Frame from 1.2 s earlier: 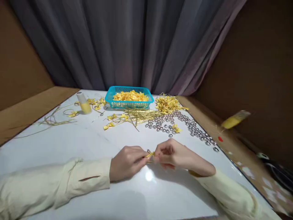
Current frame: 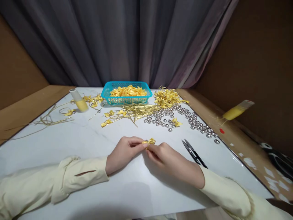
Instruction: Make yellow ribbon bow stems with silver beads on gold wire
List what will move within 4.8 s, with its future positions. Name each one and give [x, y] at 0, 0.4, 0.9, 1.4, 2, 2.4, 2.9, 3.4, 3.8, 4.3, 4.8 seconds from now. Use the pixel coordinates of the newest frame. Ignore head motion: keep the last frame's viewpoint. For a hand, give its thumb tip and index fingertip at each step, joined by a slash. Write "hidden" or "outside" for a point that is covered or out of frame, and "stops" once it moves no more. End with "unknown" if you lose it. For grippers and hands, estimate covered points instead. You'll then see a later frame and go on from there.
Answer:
yellow ribbon bow with bead and gold loop: [150, 142] [149, 140] [152, 139] [149, 137] [148, 145] [152, 156] [153, 154] [153, 155] [154, 155] [156, 155] [157, 156]
needle with yellow thread: hidden hidden hidden hidden [152, 140] [152, 145] [153, 140] [173, 119] [173, 119] [171, 119] [170, 119]
left hand: [148, 144]/[151, 150] [147, 143]/[153, 144] [151, 139]/[150, 147] [151, 139]/[149, 143] [153, 144]/[150, 148] [153, 153]/[151, 157] [154, 154]/[154, 159] [153, 156]/[151, 160] [155, 157]/[153, 160] [157, 158]/[155, 159] [155, 152]/[156, 157]
right hand: [149, 151]/[149, 158] [149, 148]/[156, 162] [149, 148]/[156, 160] [146, 147]/[152, 158] [150, 140]/[158, 138] [150, 148]/[146, 136] [153, 140]/[154, 128] [173, 116]/[182, 108] [174, 116]/[182, 109] [171, 117]/[178, 110] [170, 118]/[177, 111]

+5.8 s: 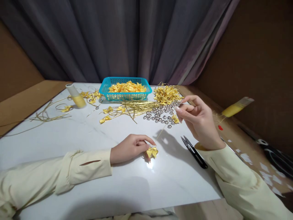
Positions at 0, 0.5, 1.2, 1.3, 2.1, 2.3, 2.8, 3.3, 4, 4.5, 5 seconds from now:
yellow ribbon bow with bead and gold loop: [152, 152] [152, 154] [151, 157] [148, 154] [148, 151] [148, 151] [146, 150] stops
black thread snips: [195, 152] [195, 152] [195, 152] [195, 152] [178, 158] [168, 161] [159, 156] [157, 156] stops
needle with yellow thread: [176, 108] [178, 107] [165, 120] hidden hidden hidden hidden hidden hidden hidden hidden
left hand: [154, 146]/[156, 147] [153, 149]/[157, 152] [157, 150]/[154, 153] [156, 148]/[154, 151] [154, 145]/[152, 146] [154, 145]/[152, 146] [154, 145]/[152, 147] [155, 146]/[154, 148] [155, 145]/[156, 148] [154, 143]/[157, 143] [153, 142]/[157, 142]
right hand: [177, 109]/[185, 104] [178, 107]/[188, 103] [166, 121]/[169, 120] [177, 128]/[181, 129] [175, 159]/[173, 157] [161, 158]/[162, 158] [153, 154]/[154, 159] stops

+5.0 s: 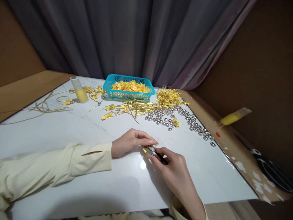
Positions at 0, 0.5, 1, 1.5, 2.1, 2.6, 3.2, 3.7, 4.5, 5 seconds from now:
yellow ribbon bow with bead and gold loop: [146, 151] [146, 150] [148, 153] [147, 153] [147, 153] [155, 148] [156, 150] [158, 151] [151, 149] [151, 150]
black thread snips: [158, 156] [158, 156] [162, 158] [176, 156] [175, 154] [175, 154] [175, 154] [175, 154] hidden hidden
left hand: [154, 143]/[157, 143] [154, 142]/[158, 143] [154, 141]/[158, 143] [143, 123]/[140, 130] [146, 137]/[147, 137] [151, 151]/[156, 150] [158, 147]/[155, 147] [156, 151]/[160, 151] [153, 147]/[152, 149] [152, 149]/[151, 149]
right hand: [151, 154]/[152, 159] [153, 153]/[153, 159] [155, 156]/[155, 160] [173, 154]/[172, 152] [159, 146]/[151, 147] [164, 143]/[158, 144] [165, 143]/[157, 146] [164, 144]/[158, 144] [163, 150]/[161, 152] [162, 142]/[159, 148]

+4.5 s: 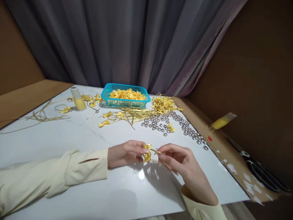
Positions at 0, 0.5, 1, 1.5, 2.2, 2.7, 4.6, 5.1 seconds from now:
left hand: [150, 152]/[149, 154] [149, 154]/[147, 154] [149, 156]/[151, 155] [148, 158]/[153, 157] [147, 147]/[150, 148] [147, 148]/[152, 150] outside unknown
right hand: [158, 154]/[157, 157] [157, 146]/[155, 153] [157, 149]/[153, 149] [162, 148]/[157, 145] [169, 149]/[162, 139] [161, 149]/[155, 136] [177, 115]/[175, 117] [168, 118]/[167, 121]

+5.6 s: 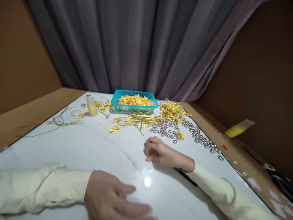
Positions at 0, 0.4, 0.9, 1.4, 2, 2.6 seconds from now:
needle with yellow thread: [148, 157] [145, 156] [147, 157] [144, 149] [144, 147] [144, 145]
left hand: outside [134, 166]/[143, 154] [153, 165]/[151, 172] [144, 143]/[148, 150] [150, 151]/[156, 151] [117, 165]/[105, 173]
right hand: [148, 159]/[148, 156] [147, 151]/[153, 152] [149, 154]/[148, 150] [157, 150]/[152, 142] [145, 159]/[145, 160] [163, 139]/[157, 141]

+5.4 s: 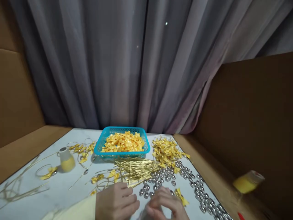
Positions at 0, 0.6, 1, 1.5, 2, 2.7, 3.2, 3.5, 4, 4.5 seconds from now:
gold wire strand: hidden [129, 198] [129, 198] [128, 194] [138, 175] [126, 192] [124, 187] [123, 188] [123, 187] [132, 177]
left hand: [139, 207]/[142, 203] [136, 178]/[142, 183] [137, 183]/[140, 182] [136, 177]/[139, 172] [137, 176]/[134, 183] [137, 183]/[130, 191] [135, 179]/[133, 187] [137, 181]/[133, 189] [134, 173]/[131, 182] [137, 167]/[132, 190]

